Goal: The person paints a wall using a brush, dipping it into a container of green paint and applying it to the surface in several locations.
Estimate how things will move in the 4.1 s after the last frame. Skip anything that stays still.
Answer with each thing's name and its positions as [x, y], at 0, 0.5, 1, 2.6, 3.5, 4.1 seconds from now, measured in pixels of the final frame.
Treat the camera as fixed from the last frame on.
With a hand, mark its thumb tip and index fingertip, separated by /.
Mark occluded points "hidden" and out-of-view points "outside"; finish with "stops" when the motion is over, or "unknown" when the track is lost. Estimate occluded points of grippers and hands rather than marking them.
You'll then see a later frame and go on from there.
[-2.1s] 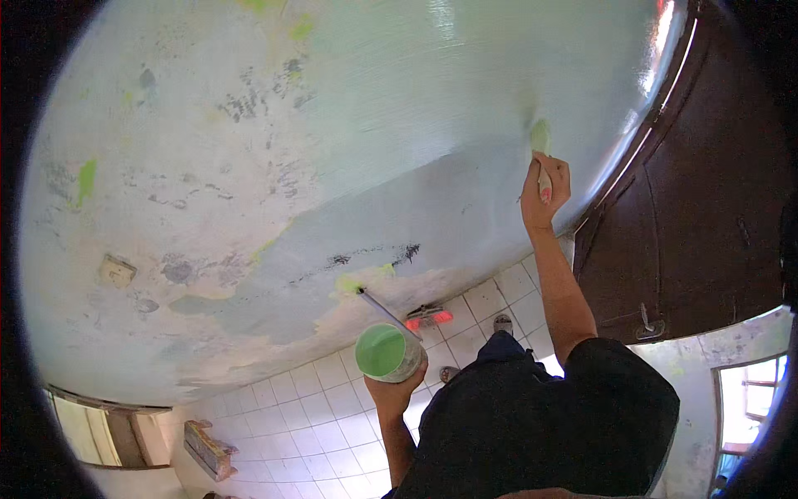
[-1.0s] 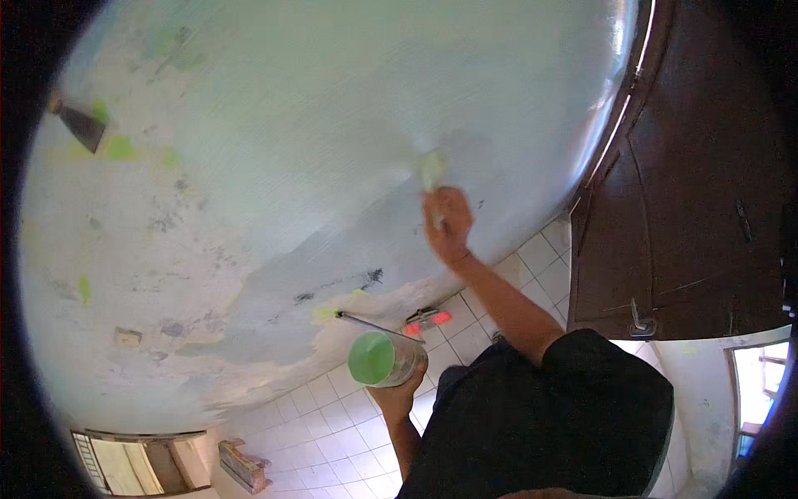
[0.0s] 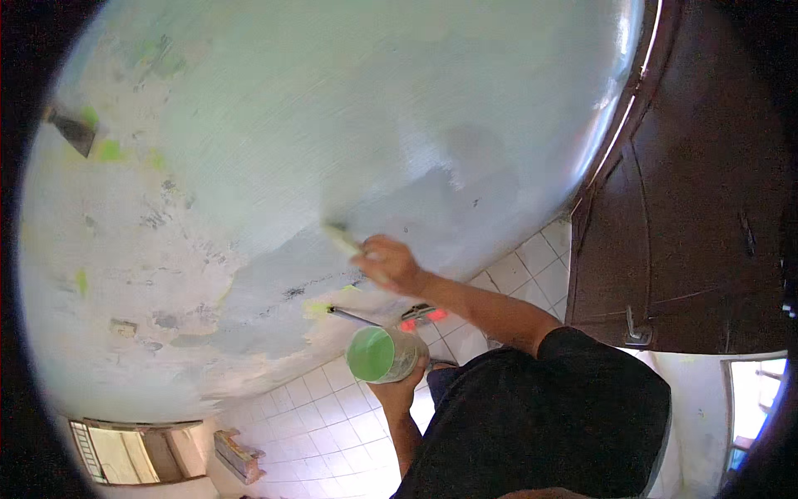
green paint container: [380, 354] [374, 361] [346, 363] [294, 391] [325, 358] [325, 356]
paintbrush: [349, 245] [467, 205] [418, 303] [317, 249] [442, 261] [180, 41]
metal scraper: [71, 131] [71, 131] [71, 131] [71, 131] [71, 131] [84, 105]
left hand: [423, 358]/[387, 341] [411, 371]/[379, 351] [374, 381]/[354, 359] [321, 403]/[302, 383] [353, 379]/[334, 354] [353, 375]/[330, 352]
right hand: [361, 268]/[353, 261] [480, 204]/[477, 198] [433, 277]/[436, 295] [330, 281]/[329, 268] [457, 248]/[462, 251] unknown

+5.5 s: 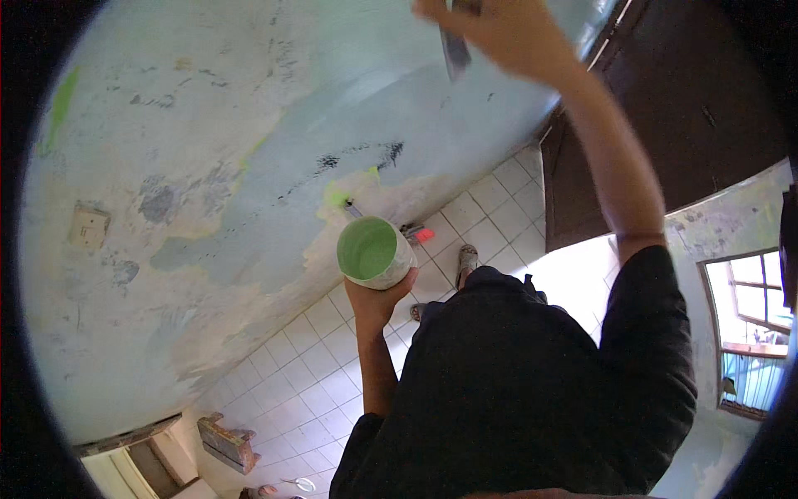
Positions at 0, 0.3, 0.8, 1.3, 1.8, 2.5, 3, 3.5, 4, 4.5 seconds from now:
green paint container: [374, 252] [429, 245] [541, 250] [574, 270] [525, 316] [481, 338] [505, 307] [538, 248] [550, 232] [553, 214]
paintbrush: hidden hidden [582, 224] [601, 246] [538, 272] [506, 267] [631, 269] [630, 230] [594, 205] [602, 189]
metal scraper: [456, 40] [482, 165] [547, 220] [564, 233] [494, 275] [443, 295] [464, 272] [487, 227] [502, 212] [502, 201]
left hand: [421, 268]/[394, 243] [466, 270]/[442, 240] [559, 278]/[547, 235] [584, 304]/[583, 265] [536, 350]/[521, 292] [502, 366]/[482, 316] [518, 329]/[498, 280] [552, 270]/[531, 226] [565, 245]/[544, 202] [574, 233]/[544, 192]
right hand: [436, 2]/[465, 3] [485, 175]/[497, 161] [563, 231]/[568, 220] [586, 252]/[591, 240] [523, 275]/[518, 276] [502, 275]/[496, 266] [668, 270]/[646, 257] [646, 250]/[642, 232] [600, 214]/[597, 201] [607, 200]/[607, 183]

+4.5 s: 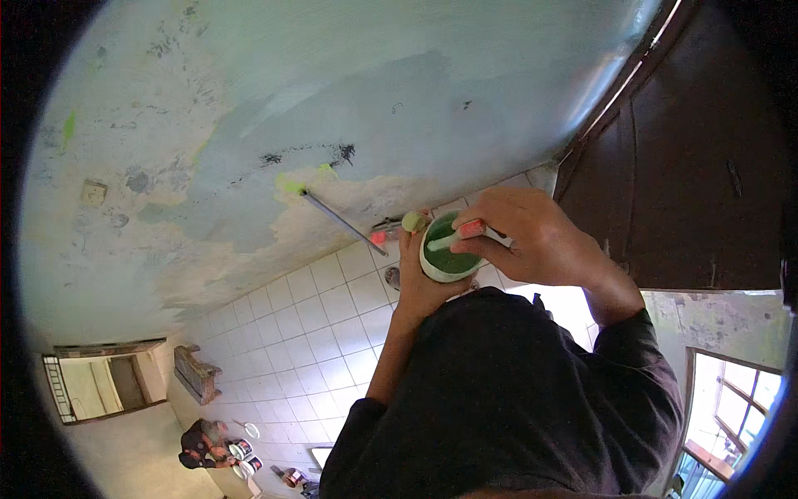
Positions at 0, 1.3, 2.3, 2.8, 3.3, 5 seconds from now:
green paint container: [449, 249] [461, 228] [471, 204] [470, 190] [481, 191] [493, 219]
paintbrush: [456, 237] [474, 240] [486, 208] [492, 192] [501, 190] [536, 169]
metal scraper: [413, 222] [425, 204] [436, 181] [437, 167] [450, 164] [467, 182]
left hand: [474, 276]/[442, 222] [483, 268]/[448, 204] [489, 239]/[448, 176] [492, 224]/[456, 167] [500, 225]/[474, 171] [505, 252]/[487, 189]
right hand: [464, 253]/[467, 230] [498, 269]/[489, 249] [500, 236]/[495, 216] [500, 214]/[503, 192] [510, 213]/[511, 189] [585, 118]/[572, 126]

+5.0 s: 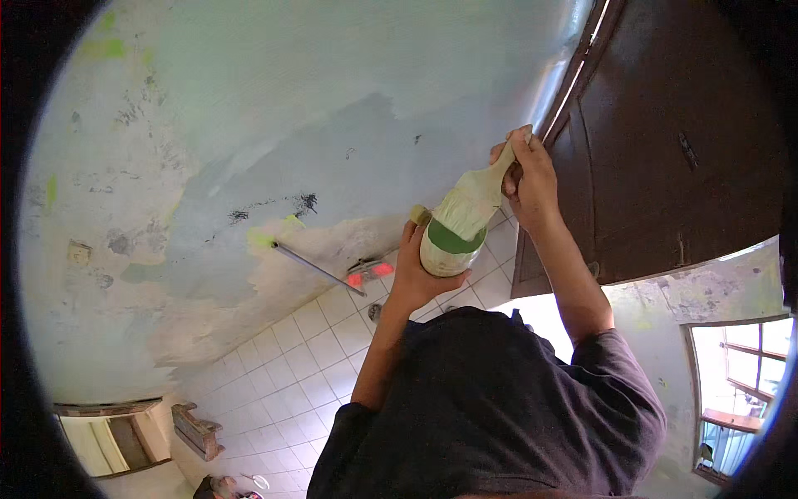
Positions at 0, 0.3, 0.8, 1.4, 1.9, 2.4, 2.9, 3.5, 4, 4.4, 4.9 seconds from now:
green paint container: [449, 246] [443, 238] [418, 212] [427, 175] [455, 163] [432, 162] [426, 166] [427, 166] [439, 169] [413, 178] [418, 177]
paintbrush: [480, 191] [478, 187] [463, 169] [504, 135] [536, 107] [490, 121] [485, 119] [511, 99] [551, 95] [464, 122] [554, 105]
metal scraper: [419, 215] [410, 212] [387, 187] [406, 151] [476, 155] [455, 153] [451, 156] [450, 155] [462, 158] [438, 164] [443, 162]
left hand: [467, 275]/[440, 218] [465, 270]/[434, 216] [440, 244]/[415, 195] [442, 205]/[419, 161] [476, 184]/[460, 159] [453, 181]/[431, 152] [449, 191]/[430, 159] [449, 187]/[428, 156] [461, 192]/[443, 162] [438, 195]/[411, 167] [444, 195]/[416, 164]
right hand: [519, 131]/[508, 141] [523, 148]/[510, 157] [510, 169]/[503, 164] [508, 161]/[508, 149] [530, 116]/[532, 114] [487, 134]/[489, 128] [478, 131]/[479, 128] [507, 107]/[508, 108] [546, 101]/[549, 100] [463, 136]/[467, 133] [543, 114]/[553, 111]

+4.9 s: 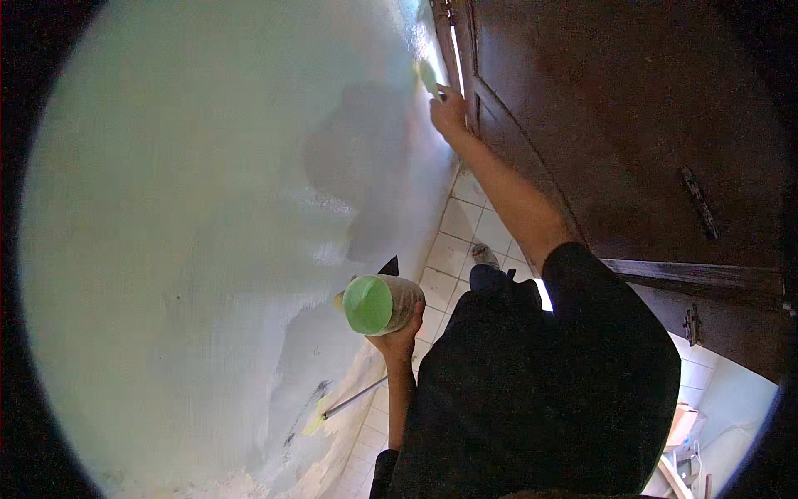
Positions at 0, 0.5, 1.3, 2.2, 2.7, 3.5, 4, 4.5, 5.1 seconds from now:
green paint container: [380, 306] [373, 313] [373, 321] [393, 291] [388, 305] [390, 301] [385, 293] [386, 296] [385, 302]
paintbrush: [431, 82] [416, 153] [402, 124] [402, 70] [385, 124] [416, 53] [403, 107] [382, 181] [356, 220]
metal scraper: [388, 268] [378, 274] [375, 284] [397, 259] [351, 307] [355, 305] [350, 295] [349, 297] [348, 304]
left hand: [418, 305]/[366, 290] [407, 309]/[357, 296] [405, 317]/[358, 310] [423, 291]/[382, 279] [421, 308]/[368, 293] [421, 302]/[370, 292] [416, 290]/[372, 282] [416, 292]/[380, 282] [420, 298]/[379, 291]
right hand: [430, 103]/[435, 89] [414, 177]/[421, 161] [405, 130]/[405, 135] [403, 82]/[403, 82] [390, 134]/[390, 137] [412, 64]/[414, 58] [412, 123]/[411, 125] [396, 184]/[394, 189] [377, 223]/[376, 226]

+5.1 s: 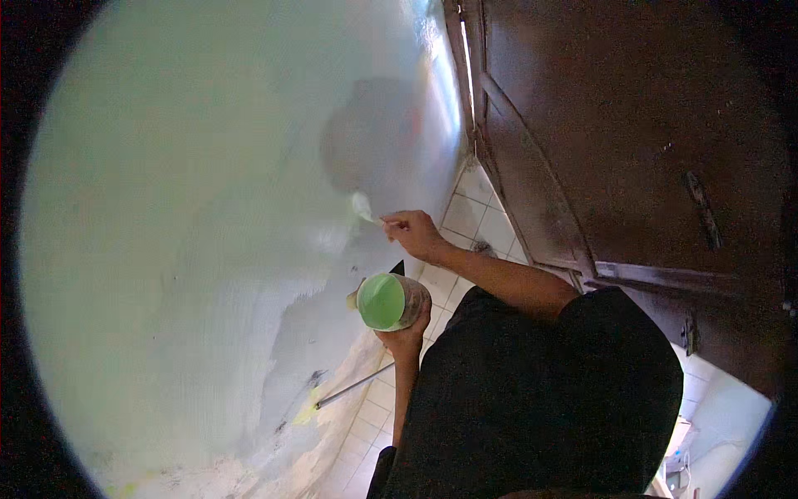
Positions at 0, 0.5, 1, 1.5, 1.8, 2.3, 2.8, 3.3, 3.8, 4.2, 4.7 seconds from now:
green paint container: [390, 302] [386, 321] [390, 333] [396, 344] [382, 372] [364, 423] stops
paintbrush: [370, 213] [360, 184] [362, 164] [387, 206] [347, 230] [336, 255] [328, 273] [317, 271] [301, 304] [350, 248] [348, 283]
metal scraper: [353, 299] [347, 320] [348, 337] [355, 354] [341, 378] [329, 425] stops
left hand: [426, 302]/[385, 289] [427, 323]/[376, 306] [428, 329]/[378, 321] [433, 331]/[381, 331] [422, 364]/[374, 356] [397, 421]/[362, 411] [395, 426]/[357, 416] [399, 423]/[363, 414] [396, 423]/[353, 409] [395, 428]/[356, 415] [396, 429]/[353, 419]
right hand: [391, 220]/[390, 222] [367, 200]/[369, 200] [365, 181]/[370, 185] [402, 222]/[401, 224] [362, 255]/[363, 243] [346, 279]/[345, 271] [342, 299]/[341, 290] [331, 301]/[329, 288] [324, 331]/[324, 325] [363, 250]/[356, 272] [351, 277]/[350, 302]

